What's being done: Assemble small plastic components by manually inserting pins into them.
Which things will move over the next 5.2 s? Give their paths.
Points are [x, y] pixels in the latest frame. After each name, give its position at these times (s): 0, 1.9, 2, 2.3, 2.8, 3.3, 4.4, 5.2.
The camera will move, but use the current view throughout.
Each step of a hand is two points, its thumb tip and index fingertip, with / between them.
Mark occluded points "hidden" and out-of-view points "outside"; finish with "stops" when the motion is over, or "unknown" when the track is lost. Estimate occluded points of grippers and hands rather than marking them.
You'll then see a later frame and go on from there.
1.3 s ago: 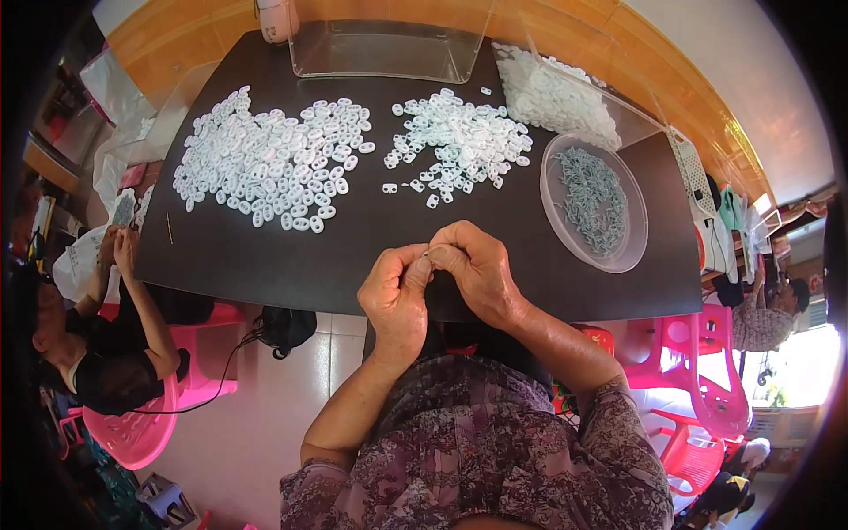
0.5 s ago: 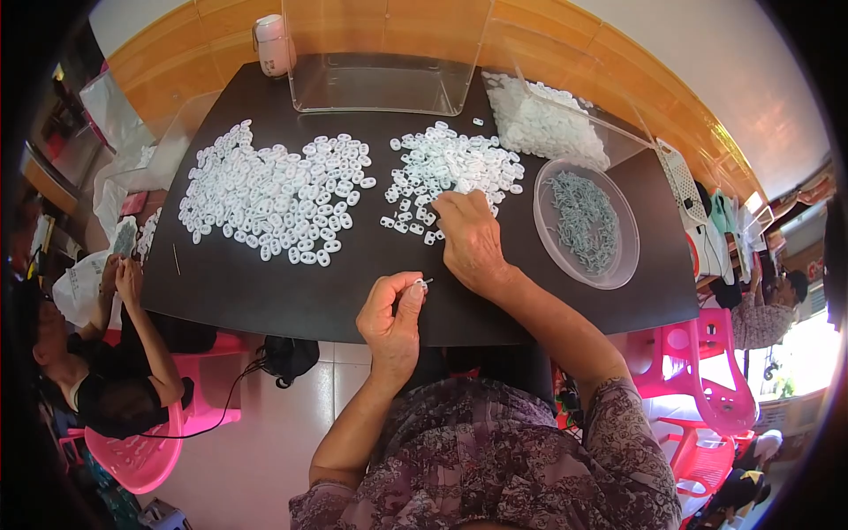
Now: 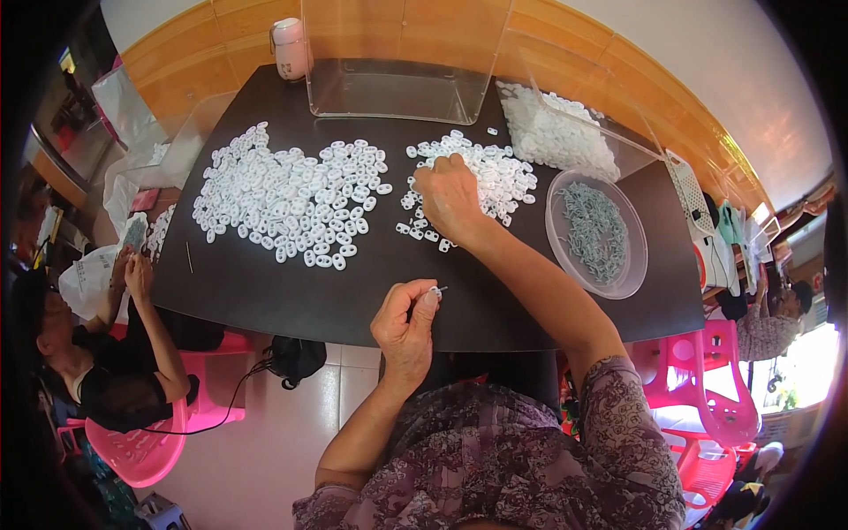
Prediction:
white oval plastic shell: hidden [418, 210] [419, 211] [446, 241] [471, 277] [458, 289] [451, 288] [449, 283]
right hand: [431, 187]/[423, 184] [424, 213]/[429, 207] [426, 215]/[431, 209] [455, 244]/[450, 235] [477, 266]/[466, 277] [465, 274]/[454, 279] [465, 284]/[458, 291] [462, 280]/[456, 288]

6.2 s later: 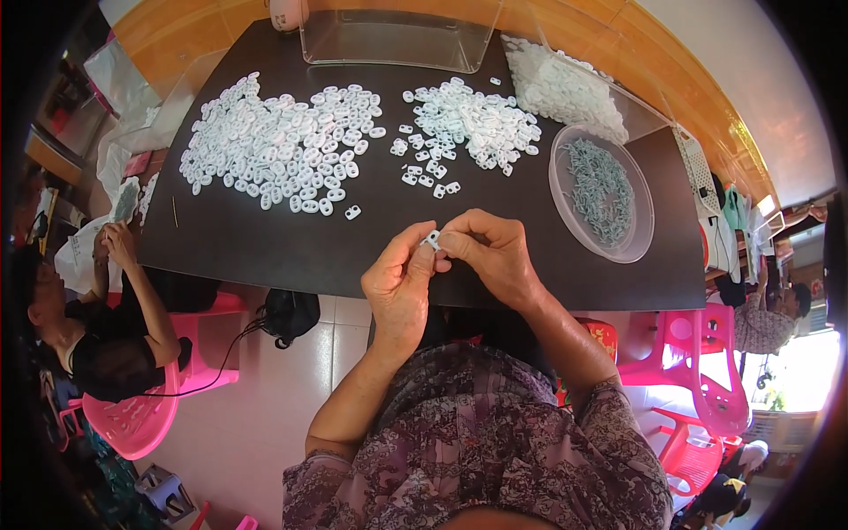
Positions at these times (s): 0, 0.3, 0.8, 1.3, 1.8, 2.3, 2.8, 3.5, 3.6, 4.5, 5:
white two-hole plastic piece with pin: [432, 240] [431, 237] [436, 237] [434, 246] [430, 250] [430, 256] [427, 260] [506, 186] [549, 143] hidden hidden
white oval plastic shell: [436, 242] [433, 240] [438, 240] [435, 249] [431, 253] [429, 259] [426, 262] [507, 188] [551, 144] hidden hidden
left hand: [428, 247]/[429, 222] [427, 245]/[428, 221] [427, 242]/[428, 224] [428, 250]/[430, 227] [422, 256]/[428, 238] [414, 263]/[418, 244] [411, 267]/[416, 250] [361, 229]/[367, 207] [353, 227]/[361, 207] [389, 207]/[384, 203] [449, 239]/[453, 227]
right hand: [447, 237]/[444, 243] [447, 244]/[443, 234] [446, 252]/[447, 229] [441, 259]/[444, 235] [434, 266]/[439, 238] [433, 265]/[439, 244] [427, 264]/[433, 247] [516, 194]/[522, 185] [557, 152]/[564, 143] [607, 135]/[608, 127] [557, 191]/[557, 188]

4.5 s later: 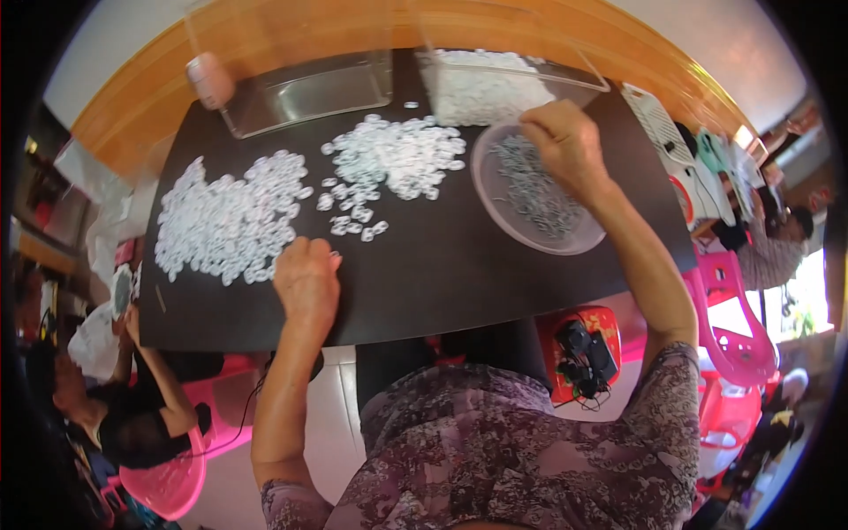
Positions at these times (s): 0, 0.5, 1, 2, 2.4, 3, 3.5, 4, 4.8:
white two-hole plastic piece: hidden hidden hidden hidden hidden hidden [375, 228] [366, 263] [351, 285]
small grey pin: hidden hidden hidden [487, 213] [451, 242] hidden hidden [387, 261] [374, 278]
left hand: [332, 257]/[325, 256] [386, 278]/[386, 265] [406, 281]/[403, 278] [478, 230]/[474, 216] [448, 247]/[445, 243] [382, 200]/[375, 203] [377, 233]/[375, 224] [384, 266]/[378, 255] [370, 284]/[366, 268]
right hand: [527, 127]/[526, 118] [498, 197]/[498, 193] [500, 191]/[503, 191] [498, 214]/[494, 207] [458, 242]/[455, 234] [442, 228]/[432, 224] [423, 231]/[415, 225] [392, 262]/[389, 254] [386, 278]/[381, 264]

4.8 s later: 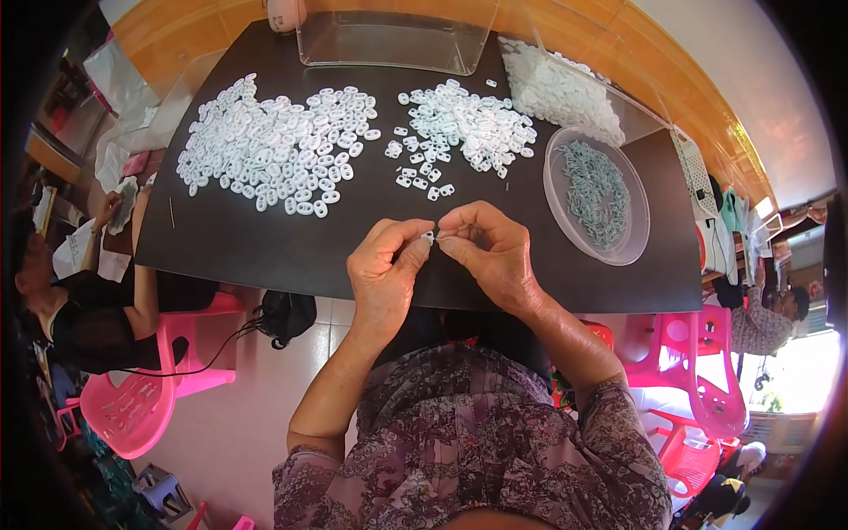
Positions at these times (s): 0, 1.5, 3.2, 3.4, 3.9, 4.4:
white oval plastic shell: hidden hidden [460, 172] [459, 170] [464, 172] [453, 205]
right hand: [445, 242]/[444, 226] [486, 153]/[487, 142] [469, 175]/[464, 164] [468, 173]/[462, 163] [467, 176]/[463, 166] [461, 203]/[455, 197]

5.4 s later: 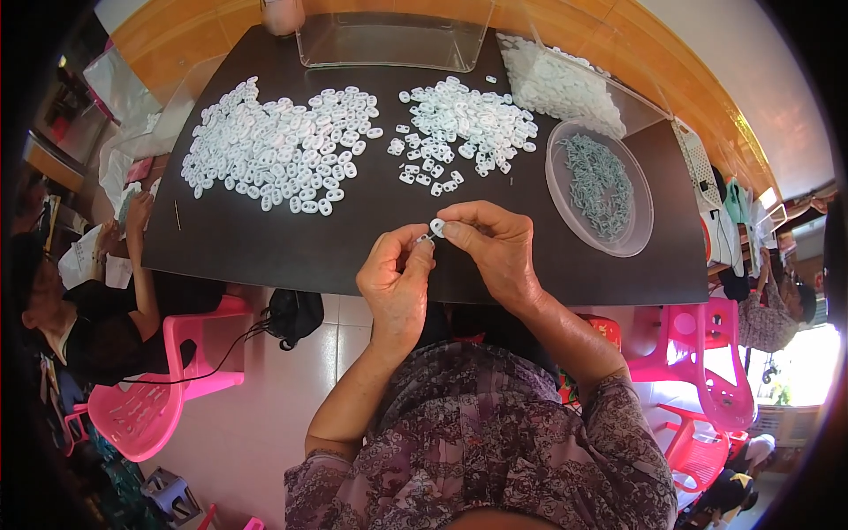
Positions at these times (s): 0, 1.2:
white oval plastic shell: [439, 227] [441, 248]
right hand: [446, 230]/[442, 218] [444, 260]/[443, 233]

